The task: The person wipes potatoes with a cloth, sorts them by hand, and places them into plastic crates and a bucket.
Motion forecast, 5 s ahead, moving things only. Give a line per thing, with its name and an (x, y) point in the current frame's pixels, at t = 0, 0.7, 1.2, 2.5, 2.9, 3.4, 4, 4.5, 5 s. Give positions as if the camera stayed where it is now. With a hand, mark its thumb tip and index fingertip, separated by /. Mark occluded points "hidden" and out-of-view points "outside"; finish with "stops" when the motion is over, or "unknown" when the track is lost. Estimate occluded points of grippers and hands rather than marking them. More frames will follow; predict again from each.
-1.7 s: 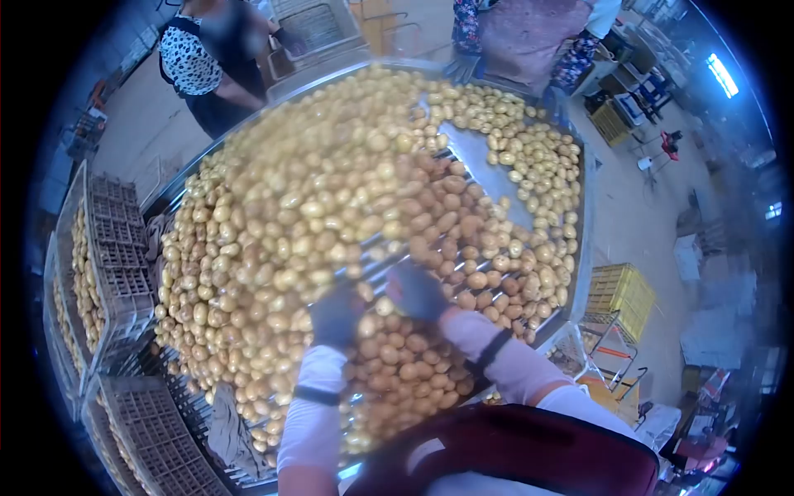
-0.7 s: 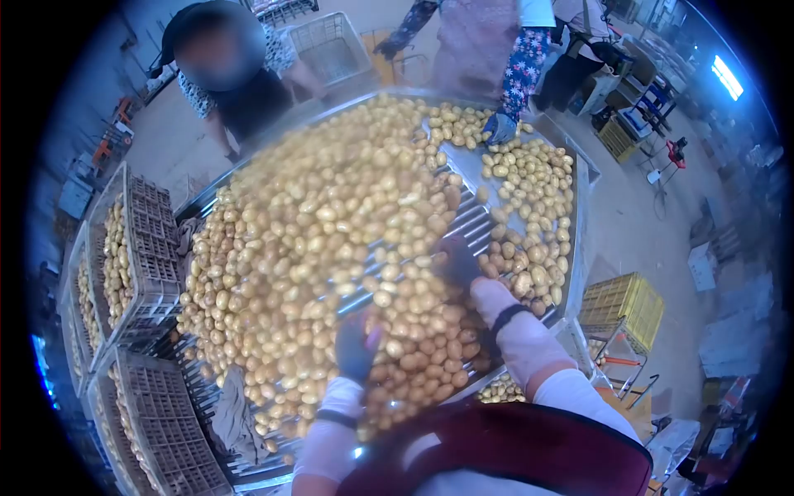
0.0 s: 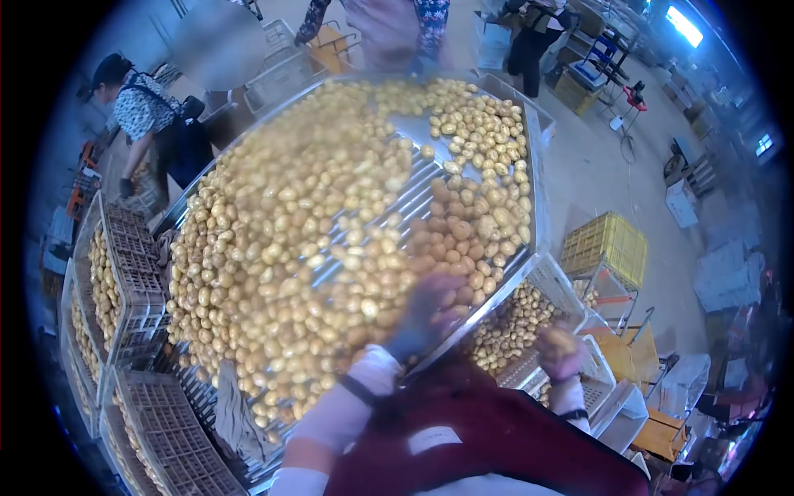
left hand: (459, 311)/(453, 276) (362, 292)/(351, 270) (359, 285)/(346, 268) (360, 283)/(347, 271) (358, 278)/(345, 269) (363, 283)/(348, 274) (362, 280)/(347, 271) (399, 293)/(388, 264) (355, 289)/(340, 265)
right hand: (571, 336)/(557, 329) (425, 226)/(417, 208) (414, 246)/(415, 230) (389, 187)/(395, 176) (425, 208)/(430, 199) (490, 274)/(502, 253) (400, 216)/(404, 203) (573, 344)/(588, 338) (429, 267)/(424, 251)

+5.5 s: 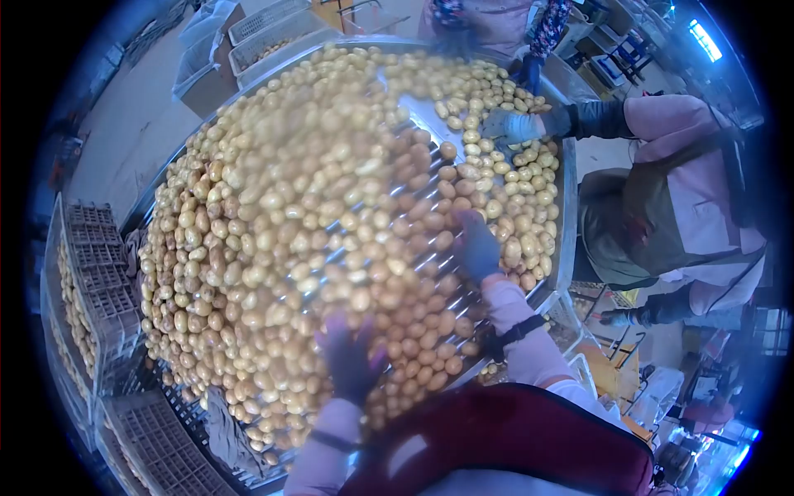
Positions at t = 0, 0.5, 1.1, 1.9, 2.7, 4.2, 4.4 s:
left hand: (385, 346)/(370, 319) (398, 332)/(385, 299) (362, 384)/(356, 362) (360, 386)/(332, 358) (336, 400)/(297, 387) (350, 338)/(345, 332) (358, 361)/(352, 351)
right hand: (455, 238)/(456, 218) (487, 285)/(489, 271) (555, 391)/(562, 383) (603, 384)/(596, 381) (403, 354)/(391, 326) (392, 282)/(401, 274) (301, 306)/(290, 289)

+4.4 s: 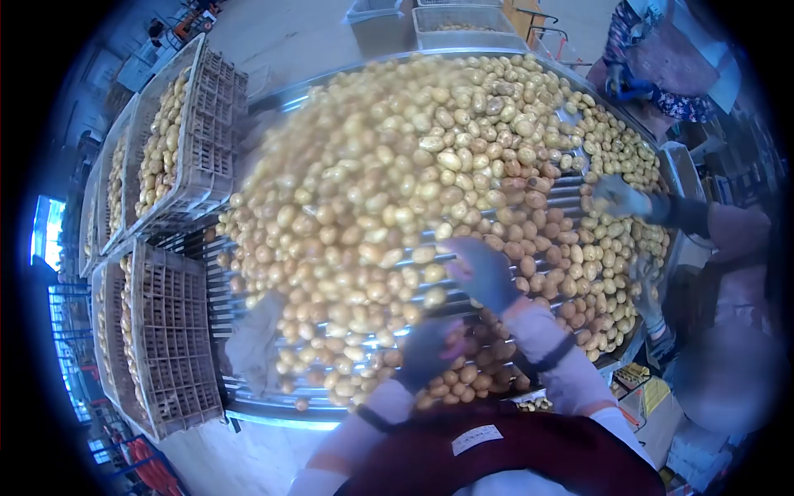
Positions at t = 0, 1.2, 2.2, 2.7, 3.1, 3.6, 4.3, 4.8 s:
handful of yellow potatoes: hidden hidden hidden hidden hidden (469, 336) (455, 347) (444, 354)
yellow potato: hidden hidden hidden hidden hidden (394, 351) (314, 372) (350, 356)
left hand: (462, 339)/(460, 328) (473, 375)/(475, 338) (384, 352)/(368, 321) (413, 371)/(411, 347) (417, 295)/(416, 272) (403, 354)/(394, 334) (318, 375)/(307, 361) (352, 351)/(346, 338)
right hand: (450, 266)/(448, 246) (495, 378)/(479, 355) (582, 440)/(585, 441) (504, 327)/(506, 305) (466, 313)/(470, 300) (458, 343)/(468, 320) (419, 387)/(405, 373) (445, 359)/(438, 340)

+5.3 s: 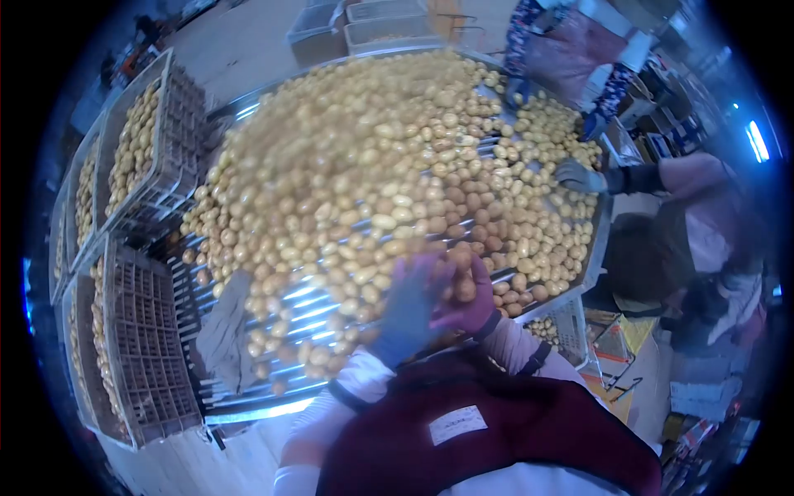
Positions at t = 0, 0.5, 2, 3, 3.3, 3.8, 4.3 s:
handful of yellow potatoes: (462, 283) (591, 369) hidden hidden hidden hidden hidden
left hand: (457, 309)/(453, 262) (321, 305)/(297, 281) (377, 302)/(360, 283) (280, 186)/(278, 190) (329, 216)/(324, 206) (369, 323)/(360, 294) (386, 292)/(384, 282)
right hand: (470, 265)/(438, 264) (606, 369)/(600, 378) (414, 299)/(410, 292) (295, 132)/(312, 128) (341, 170)/(352, 173) (462, 208)/(461, 188) (428, 238)/(424, 220)

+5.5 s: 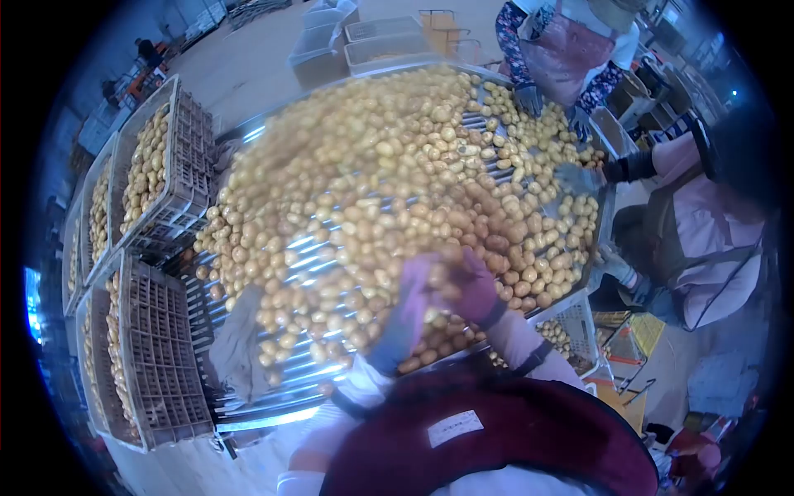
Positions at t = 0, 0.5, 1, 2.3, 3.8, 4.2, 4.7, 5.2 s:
handful of yellow potatoes: hidden hidden hidden hidden (430, 282) (500, 315) hidden hidden
left hand: (414, 289)/(416, 264) (339, 289)/(340, 278) (374, 318)/(372, 304) (351, 311)/(345, 294) (408, 309)/(406, 286) (502, 316)/(502, 295) (340, 300)/(321, 273) (359, 329)/(330, 302)
right hand: (465, 261)/(445, 267) (604, 418)/(605, 412) (401, 289)/(395, 277) (401, 262)/(394, 246) (447, 280)/(439, 262) (513, 283)/(475, 289) (607, 405)/(598, 404) (417, 272)/(420, 256)

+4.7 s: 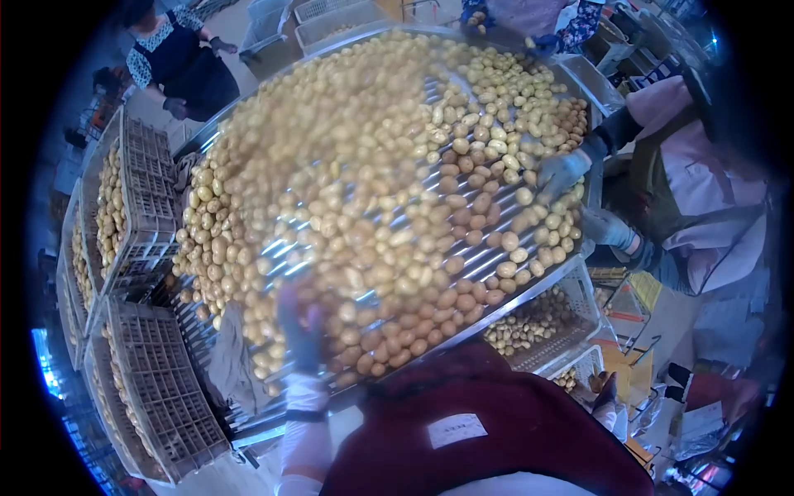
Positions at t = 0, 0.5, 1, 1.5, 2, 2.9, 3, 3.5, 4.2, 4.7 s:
left hand: (314, 308)/(290, 284) (343, 330)/(308, 307) (394, 304)/(372, 273) (392, 296)/(376, 273) (366, 280)/(356, 246) (373, 271)/(364, 244) (365, 277)/(351, 253) (299, 336)/(291, 324) (358, 320)/(342, 307) (347, 311)/(331, 297)
right hand: (613, 369)/(603, 368) (392, 263)/(392, 245) (534, 256)/(542, 246) (416, 307)/(411, 280) (467, 173)/(469, 157) (430, 246)/(433, 226) (496, 257)/(503, 239) (408, 301)/(398, 275) (361, 219)/(356, 211) (351, 251)/(354, 241)

